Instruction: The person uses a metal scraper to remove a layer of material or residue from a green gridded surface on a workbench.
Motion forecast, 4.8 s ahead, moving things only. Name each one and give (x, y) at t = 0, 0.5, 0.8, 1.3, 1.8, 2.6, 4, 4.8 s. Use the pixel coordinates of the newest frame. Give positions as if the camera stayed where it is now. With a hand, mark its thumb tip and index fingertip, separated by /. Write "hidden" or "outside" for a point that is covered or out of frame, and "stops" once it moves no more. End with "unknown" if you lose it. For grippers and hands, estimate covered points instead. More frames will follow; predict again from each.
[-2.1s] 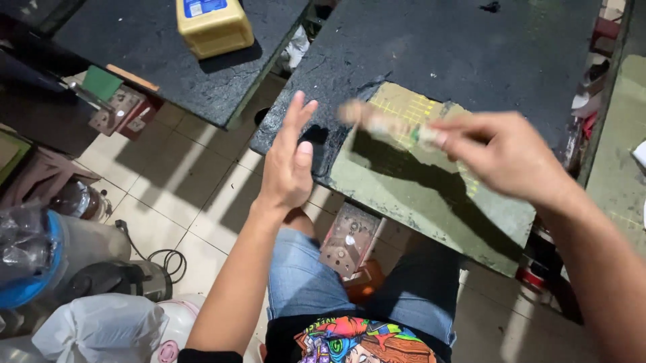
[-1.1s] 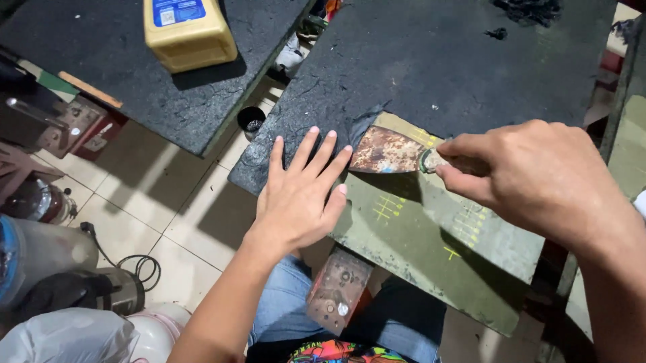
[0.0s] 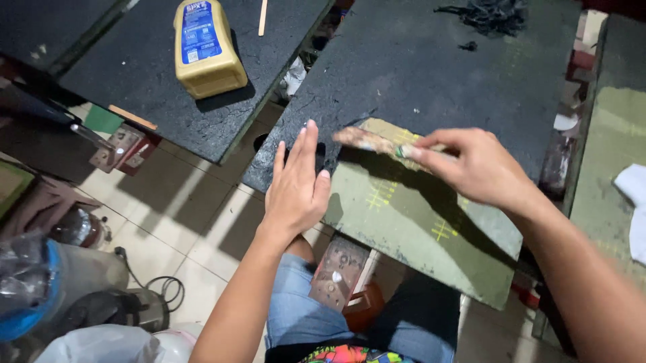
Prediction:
rusty metal scraper: (392, 149) (416, 170) (390, 169) (389, 168) (392, 176) (391, 202) (379, 200) (419, 176)
left hand: (325, 173)/(314, 124) (336, 178)/(344, 153) (330, 176)/(336, 143) (329, 181)/(332, 159) (326, 177)/(331, 142) (317, 203)/(327, 174) (311, 207)/(315, 171) (312, 225)/(331, 192)
right hand: (416, 151)/(415, 149) (444, 181)/(439, 165) (413, 183)/(412, 170) (410, 178)/(410, 164) (417, 185)/(411, 174) (421, 222)/(411, 195) (403, 215)/(399, 195) (452, 194)/(446, 178)

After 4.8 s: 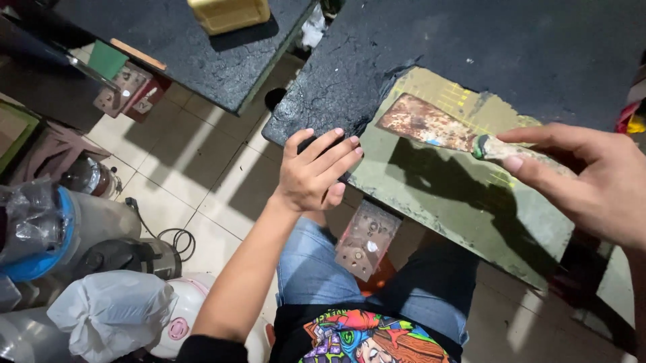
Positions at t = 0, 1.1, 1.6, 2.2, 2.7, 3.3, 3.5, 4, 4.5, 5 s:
rusty metal scraper: (466, 140) (431, 134) (428, 125) (429, 135) (496, 88) (443, 119) (440, 110) (436, 115) (446, 130) (422, 133)
left hand: (341, 188)/(361, 153) (353, 151)/(366, 123) (347, 149)/(358, 120) (348, 156)/(360, 122) (362, 162)/(374, 125) (352, 141)/(366, 107) (347, 132)/(362, 101) (345, 124)/(361, 97) (343, 132)/(355, 104) (334, 130)/(351, 106)
right hand: (506, 162)/(499, 144) (461, 154)/(458, 135) (454, 136)/(456, 122) (452, 150)/(452, 134) (525, 112)/(510, 101) (487, 135)/(479, 119) (469, 123)/(475, 110) (464, 131)/(466, 116) (487, 143)/(479, 125) (449, 142)/(457, 131)

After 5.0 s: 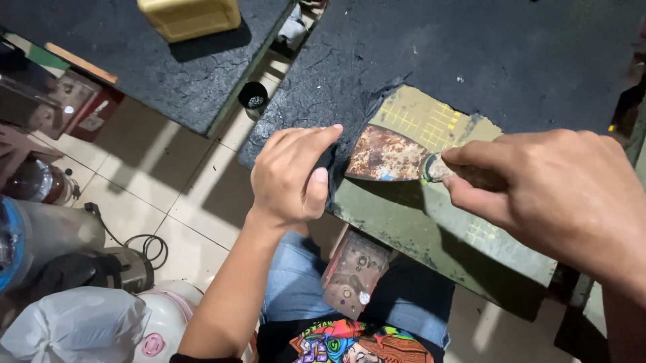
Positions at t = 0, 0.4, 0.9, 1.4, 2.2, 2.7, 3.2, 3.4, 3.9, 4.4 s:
rusty metal scraper: (416, 163) (413, 163) (439, 169) (431, 146) (431, 124) (486, 106) (427, 190) (428, 184) (430, 189) (424, 203)
left hand: (322, 169)/(339, 135) (333, 172)/(349, 133) (326, 180)/(339, 134) (332, 178)/(344, 146) (328, 177)/(342, 132) (335, 160)/(330, 115) (315, 175)/(327, 144) (316, 218)/(322, 189) (324, 220)/(329, 200) (334, 234)/(334, 218)
right hand: (446, 178)/(452, 162) (451, 180)/(450, 157) (478, 187)/(471, 170) (471, 164)/(467, 151) (464, 143)/(465, 118) (523, 145)/(530, 104) (477, 218)/(468, 183) (478, 212)/(466, 173) (480, 220)/(474, 177) (478, 233)/(464, 199)

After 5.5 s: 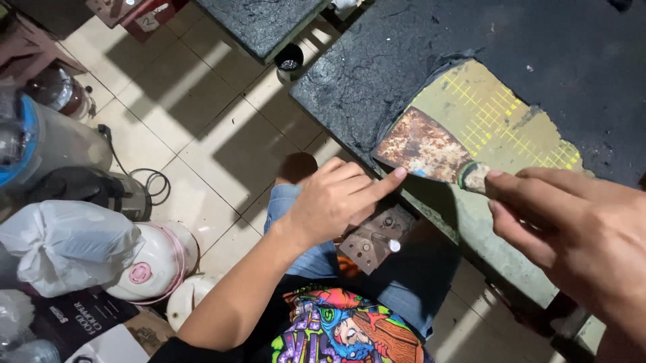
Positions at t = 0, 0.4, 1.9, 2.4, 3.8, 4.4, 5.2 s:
rusty metal scraper: (454, 167) (461, 162) (456, 165) (469, 167) (455, 105) (448, 113) (451, 114)
left hand: (374, 184)/(400, 168) (345, 183)/(370, 180) (346, 163)/(361, 150) (353, 148)/(368, 133) (408, 136)/(398, 129) (407, 140)/(388, 134) (413, 135)/(395, 130)
right hand: (494, 212)/(492, 183) (509, 187)/(498, 172) (494, 199)/(497, 184) (524, 192)/(523, 172) (488, 23)/(491, 24) (482, 34)/(490, 19) (490, 23)/(497, 34)

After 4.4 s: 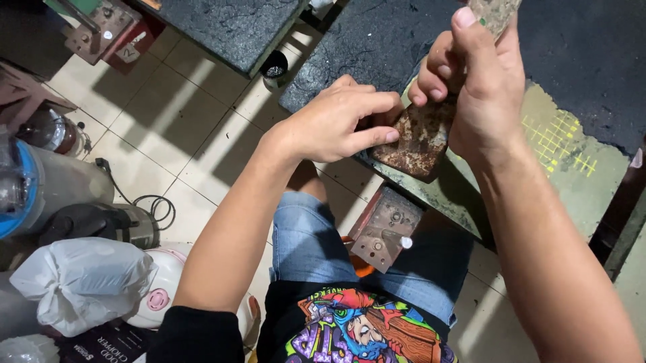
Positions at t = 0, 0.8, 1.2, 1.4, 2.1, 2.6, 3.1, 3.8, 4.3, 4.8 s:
rusty metal scraper: (436, 101) (440, 101) (437, 108) (436, 110) (450, 103) (441, 112) (444, 108) (441, 105) (440, 108) (447, 101)
left hand: (399, 133)/(380, 129) (405, 127)/(386, 124) (399, 132)/(378, 130) (397, 133)/(380, 130) (410, 127)/(396, 127) (405, 138)/(382, 134) (405, 133)/(388, 131) (404, 130)/(382, 132) (401, 139)/(374, 134) (403, 127)/(388, 124)
right hand: (459, 17)/(465, 1) (465, 4)/(475, 14) (467, 16)/(464, 17) (465, 16)/(465, 23) (475, 0)/(478, 42) (465, 13)/(470, 29) (478, 8)/(479, 25) (477, 2)/(473, 21) (467, 13)/(470, 22) outside/(466, 47)

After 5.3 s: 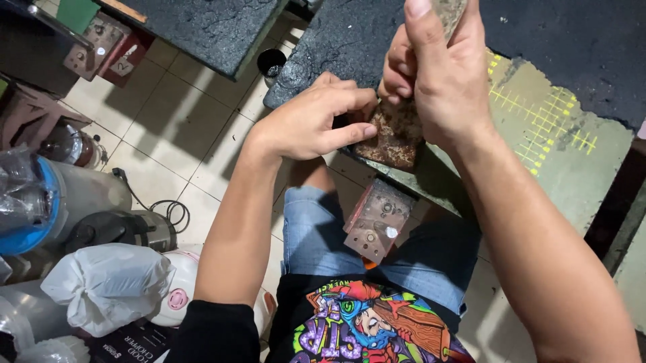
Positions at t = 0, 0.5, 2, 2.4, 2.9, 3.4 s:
rusty metal scraper: (406, 101) (467, 76) (424, 221) (394, 210) (426, 219) (415, 217)
left hand: (374, 131)/(354, 128) (342, 90)/(354, 90) (336, 159)/(338, 152) (314, 163)/(319, 150) (320, 172)/(313, 171) (263, 142)/(251, 135)
right hand: (412, 6)/outside outside/(519, 12) (449, 287)/(461, 261) (418, 274)/(427, 248) (444, 279)/(455, 259) (436, 277)/(442, 253)

